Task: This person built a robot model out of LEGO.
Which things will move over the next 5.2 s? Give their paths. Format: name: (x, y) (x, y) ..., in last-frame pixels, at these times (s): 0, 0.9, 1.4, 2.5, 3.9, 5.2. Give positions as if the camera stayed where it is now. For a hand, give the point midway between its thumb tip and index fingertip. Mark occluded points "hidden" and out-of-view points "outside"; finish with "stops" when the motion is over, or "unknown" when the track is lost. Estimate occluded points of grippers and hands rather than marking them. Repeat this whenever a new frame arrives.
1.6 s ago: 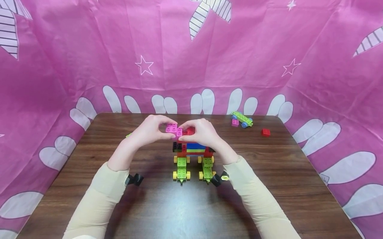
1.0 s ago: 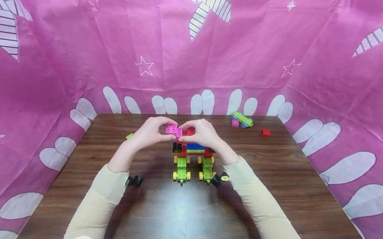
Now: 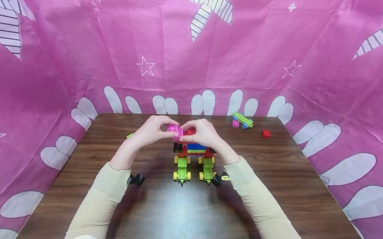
pink square LEGO brick: hidden hidden (158, 124) (158, 124) (157, 124) (160, 105)
left hand: (180, 131) (180, 131) (175, 123) (160, 120) (159, 124) (162, 103)

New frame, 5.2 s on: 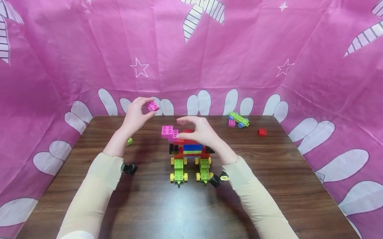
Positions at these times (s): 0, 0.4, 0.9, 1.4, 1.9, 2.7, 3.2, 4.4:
pink square LEGO brick: (153, 106) (162, 107) (183, 120) (198, 130) (204, 134) (213, 131) (214, 133) (214, 135)
left hand: (157, 105) (168, 106) (189, 119) (204, 130) (209, 133) (216, 131) (216, 134) (211, 138)
right hand: (180, 129) (187, 123) (197, 122) (206, 130) (209, 134) (219, 131) (220, 133) (217, 134)

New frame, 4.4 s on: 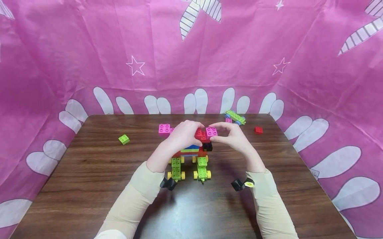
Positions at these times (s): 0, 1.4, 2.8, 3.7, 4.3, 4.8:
left hand: (208, 136) (209, 136) (209, 136) (211, 135) (218, 132) (216, 134)
right hand: (214, 133) (214, 133) (213, 134) (220, 128) (233, 115) (236, 116)

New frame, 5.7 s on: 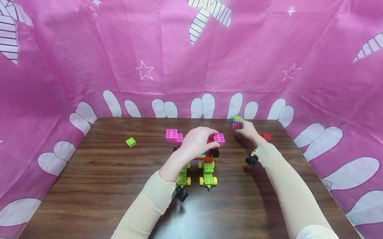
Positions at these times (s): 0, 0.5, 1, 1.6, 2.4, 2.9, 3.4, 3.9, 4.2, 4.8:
pink square LEGO brick: (236, 126) (236, 127) (235, 127) (234, 128) (232, 130) (232, 129) (232, 126) (229, 123) (229, 124) (227, 132)
right hand: (241, 126) (239, 128) (238, 128) (237, 128) (235, 130) (235, 129) (234, 126) (231, 123) (230, 124) (229, 133)

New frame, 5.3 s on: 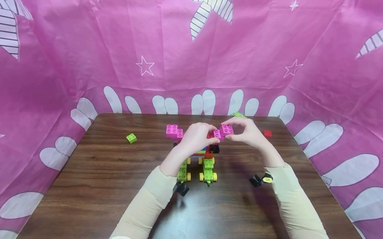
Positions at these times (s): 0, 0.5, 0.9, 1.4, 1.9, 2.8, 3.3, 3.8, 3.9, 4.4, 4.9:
left hand: (223, 137) (222, 136) (222, 136) (223, 136) (223, 136) (223, 136) (223, 136) (222, 133) (221, 132) (212, 129) (201, 136)
right hand: (228, 131) (227, 132) (227, 132) (227, 132) (227, 132) (227, 132) (228, 132) (229, 131) (231, 130) (251, 119) (268, 121)

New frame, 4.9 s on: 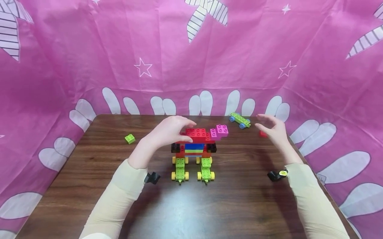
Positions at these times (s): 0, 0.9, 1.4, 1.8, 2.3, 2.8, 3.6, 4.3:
red square LEGO brick: (263, 134) (263, 134) (263, 134) (264, 132) (264, 133) (263, 134) (252, 119) (230, 110)
right hand: (263, 120) (271, 127) (269, 131) (268, 132) (269, 134) (268, 135) (256, 121) (234, 112)

